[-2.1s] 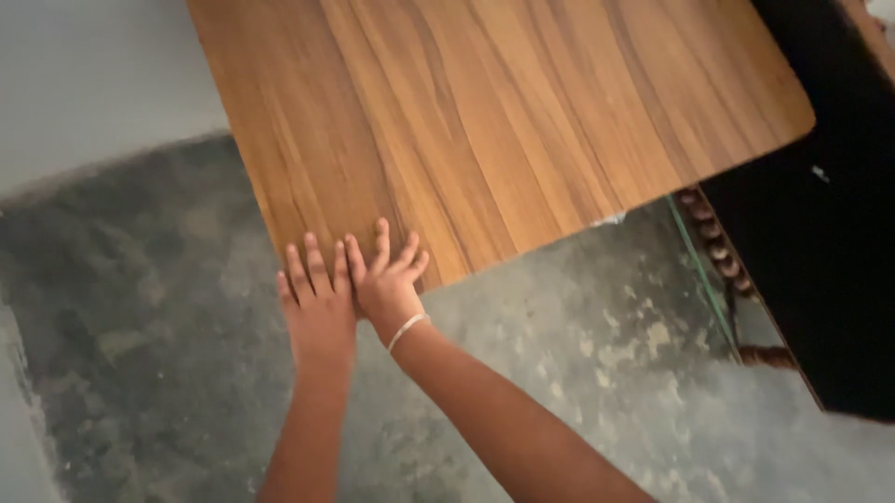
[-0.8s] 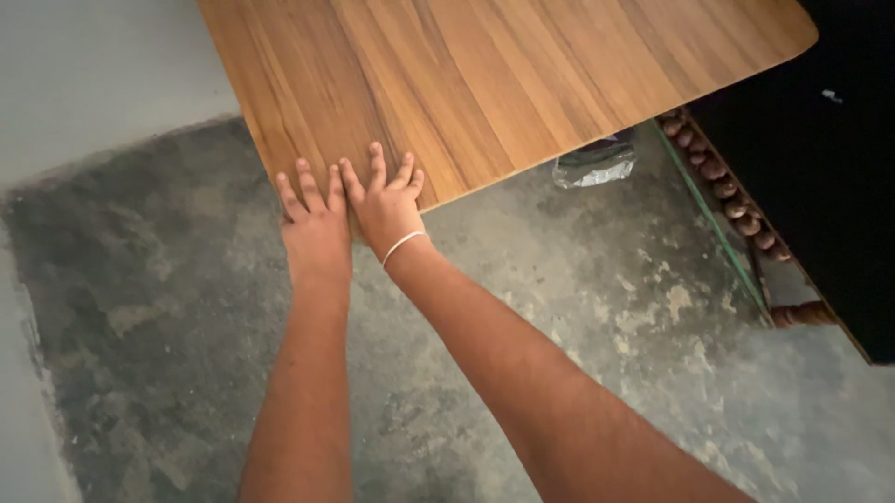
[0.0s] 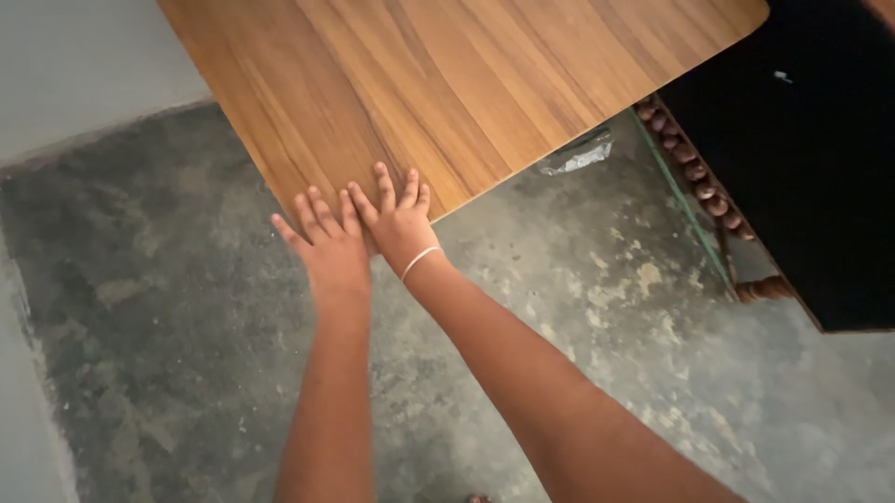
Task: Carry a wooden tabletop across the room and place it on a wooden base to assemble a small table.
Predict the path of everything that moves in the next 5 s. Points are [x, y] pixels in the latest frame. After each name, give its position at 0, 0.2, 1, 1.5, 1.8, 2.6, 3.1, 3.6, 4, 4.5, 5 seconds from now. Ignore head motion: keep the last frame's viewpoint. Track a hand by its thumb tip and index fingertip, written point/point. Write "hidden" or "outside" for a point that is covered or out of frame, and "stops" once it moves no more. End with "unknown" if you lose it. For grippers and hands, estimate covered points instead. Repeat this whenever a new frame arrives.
small wooden table with wood-grain top: [427, 42] [417, 58] [440, 109] [448, 136] [433, 154] [470, 176] [474, 185] [474, 184] [469, 178] [470, 168] [474, 158]
left hand: [350, 235]/[341, 188] [363, 253]/[349, 208] [360, 301]/[316, 277] [329, 253]/[328, 262] [330, 264]/[329, 273] [328, 259]/[317, 272] [332, 268]/[324, 279] [316, 246]/[313, 260] [317, 243]/[313, 257] [319, 241]/[319, 254] [324, 260]/[322, 274]
right hand: [378, 223]/[352, 181] [392, 240]/[361, 200] [386, 364]/[388, 262] [358, 316]/[360, 254] [376, 341]/[360, 284] [375, 330]/[350, 279] [375, 330]/[354, 285] [368, 313]/[344, 267] [367, 311]/[344, 263] [358, 315]/[345, 263] [367, 334]/[353, 280]

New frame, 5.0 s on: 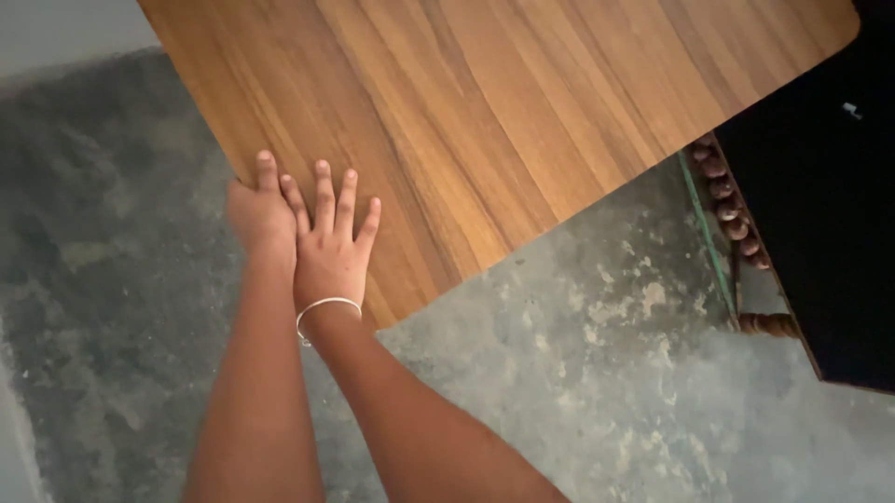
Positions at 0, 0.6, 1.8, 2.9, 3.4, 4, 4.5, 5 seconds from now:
small wooden table with wood-grain top: [459, 73] [411, 28] [400, 29] [403, 31] [399, 20] [387, 8] outside outside
left hand: [264, 153]/[261, 173] [244, 131]/[251, 153] [254, 105]/[260, 119] [264, 112]/[268, 124] [260, 119]/[269, 136] [254, 128]/[258, 134] [254, 129]/[263, 144] [255, 137]/[266, 148]
right hand: [294, 242]/[287, 172] [270, 230]/[279, 148] [261, 187]/[264, 115] [275, 194]/[273, 125] [275, 199]/[269, 127] [278, 209]/[266, 136] [279, 208]/[261, 133] [284, 214]/[262, 140]

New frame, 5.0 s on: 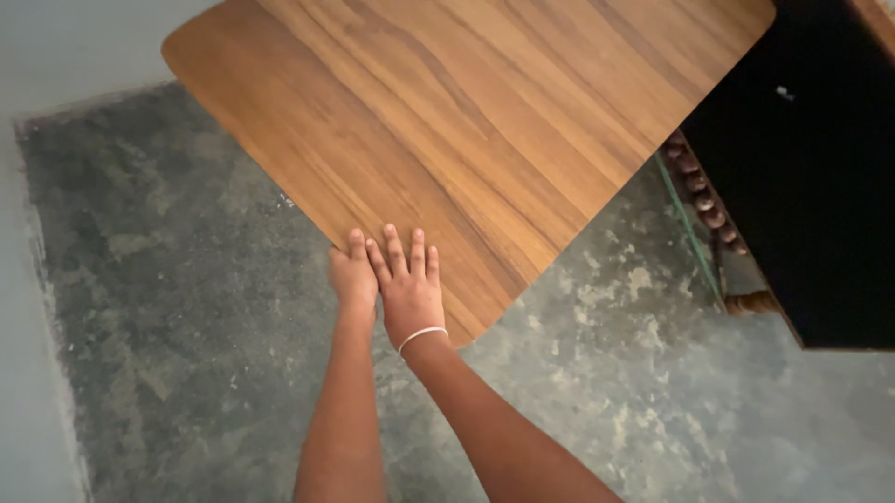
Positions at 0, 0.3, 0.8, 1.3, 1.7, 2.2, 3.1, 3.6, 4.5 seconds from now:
small wooden table with wood-grain top: [459, 91] [467, 79] [472, 72] [466, 74] [447, 65] [456, 73] [461, 80] [484, 91] [489, 111]
left hand: [355, 231]/[359, 236] [357, 233]/[358, 242] [360, 232]/[363, 244] [361, 237]/[363, 246] [359, 240]/[371, 251] [361, 244]/[368, 256] [393, 279]/[399, 278] [415, 302]/[421, 300] [457, 325]/[460, 320]
right hand: [392, 290]/[371, 235] [394, 289]/[373, 233] [396, 293]/[376, 233] [401, 295]/[379, 235] [398, 294]/[376, 239] [400, 300]/[379, 244] [446, 325]/[416, 279] [477, 347]/[443, 302] [508, 366]/[485, 315]

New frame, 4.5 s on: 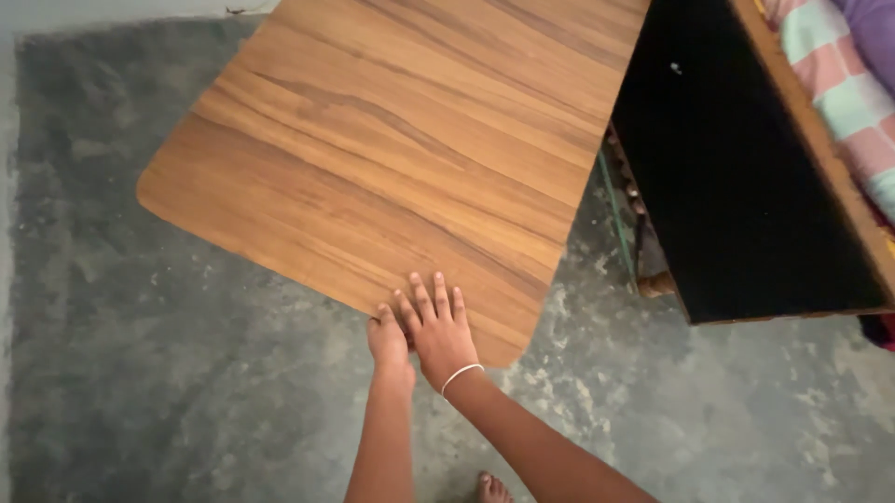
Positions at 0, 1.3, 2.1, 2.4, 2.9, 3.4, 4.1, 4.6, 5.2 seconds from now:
small wooden table with wood-grain top: [420, 109] [438, 140] [431, 148] [434, 148] [420, 147] [411, 151] [399, 151] [396, 157] [399, 167]
left hand: [381, 305]/[390, 303] [322, 280]/[321, 285] [325, 267]/[320, 271] [329, 271]/[322, 272] [334, 284]/[328, 282] [335, 289]/[325, 288] [337, 305]/[329, 305] [340, 314]/[335, 314] [281, 325]/[290, 322]
right hand: [416, 342]/[397, 291] [361, 295]/[349, 258] [363, 288]/[350, 247] [370, 290]/[353, 253] [371, 301]/[355, 264] [365, 310]/[354, 269] [373, 322]/[354, 282] [373, 327]/[355, 289] [351, 338]/[315, 294]

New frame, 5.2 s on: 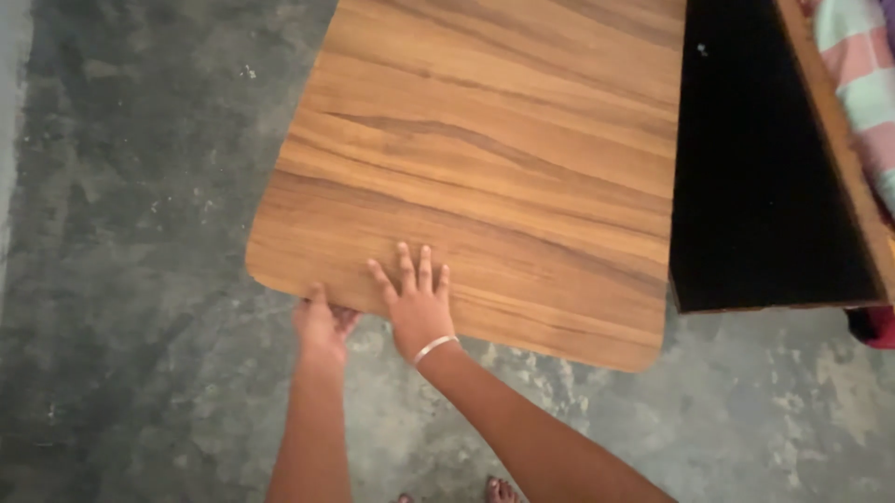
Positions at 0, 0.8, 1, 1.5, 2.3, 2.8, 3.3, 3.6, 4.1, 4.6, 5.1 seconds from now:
small wooden table with wood-grain top: [492, 123] [489, 112] [499, 113] [494, 117] [498, 122] [497, 119] [504, 141] [516, 153] [528, 178] [507, 185] [506, 186]
left hand: [321, 282]/[328, 280] [298, 253]/[287, 249] [303, 255]/[290, 253] [298, 242]/[295, 246] [300, 246]/[296, 249] [303, 259]/[298, 261] [321, 301]/[316, 303] [335, 323]/[330, 324] [348, 360]/[341, 359] [351, 372]/[346, 373] [364, 373]/[346, 369]
right hand: [408, 315]/[376, 258] [346, 290]/[313, 237] [346, 290]/[317, 238] [350, 276]/[313, 228] [354, 284]/[316, 232] [364, 302]/[317, 244] [373, 331]/[335, 285] [390, 351]/[350, 307] [403, 384]/[364, 345] [417, 402]/[366, 359] [438, 397]/[385, 361]

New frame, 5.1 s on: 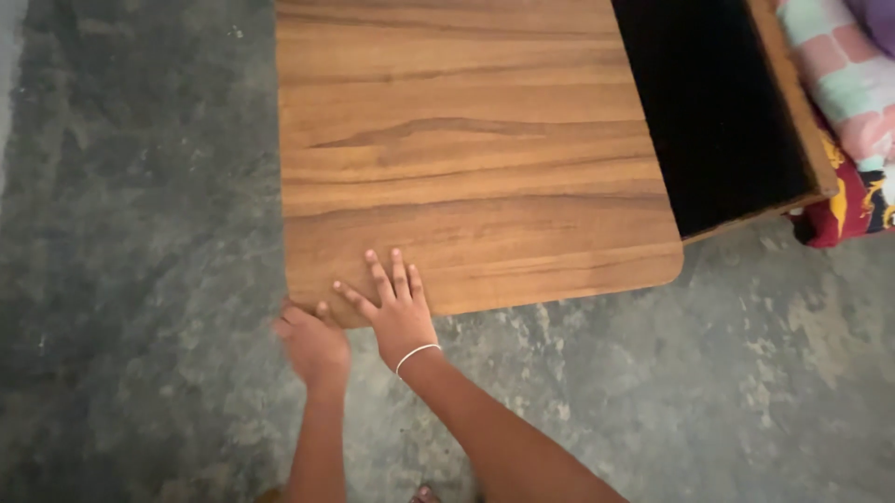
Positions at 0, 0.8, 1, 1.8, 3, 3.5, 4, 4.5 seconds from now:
small wooden table with wood-grain top: [454, 115] [466, 95] [469, 98] [472, 111] [547, 157] [569, 189] [566, 196] [559, 197]
left hand: [324, 299]/[308, 297] [461, 312]/[439, 236] [437, 284]/[431, 228] [447, 299]/[438, 232] [435, 294]/[438, 255] [446, 313]/[447, 274] stops
right hand: [393, 317]/[339, 277] [497, 307]/[458, 246] [484, 306]/[453, 243] [494, 292]/[458, 248] [492, 306]/[475, 280] [508, 310]/[487, 298] stops

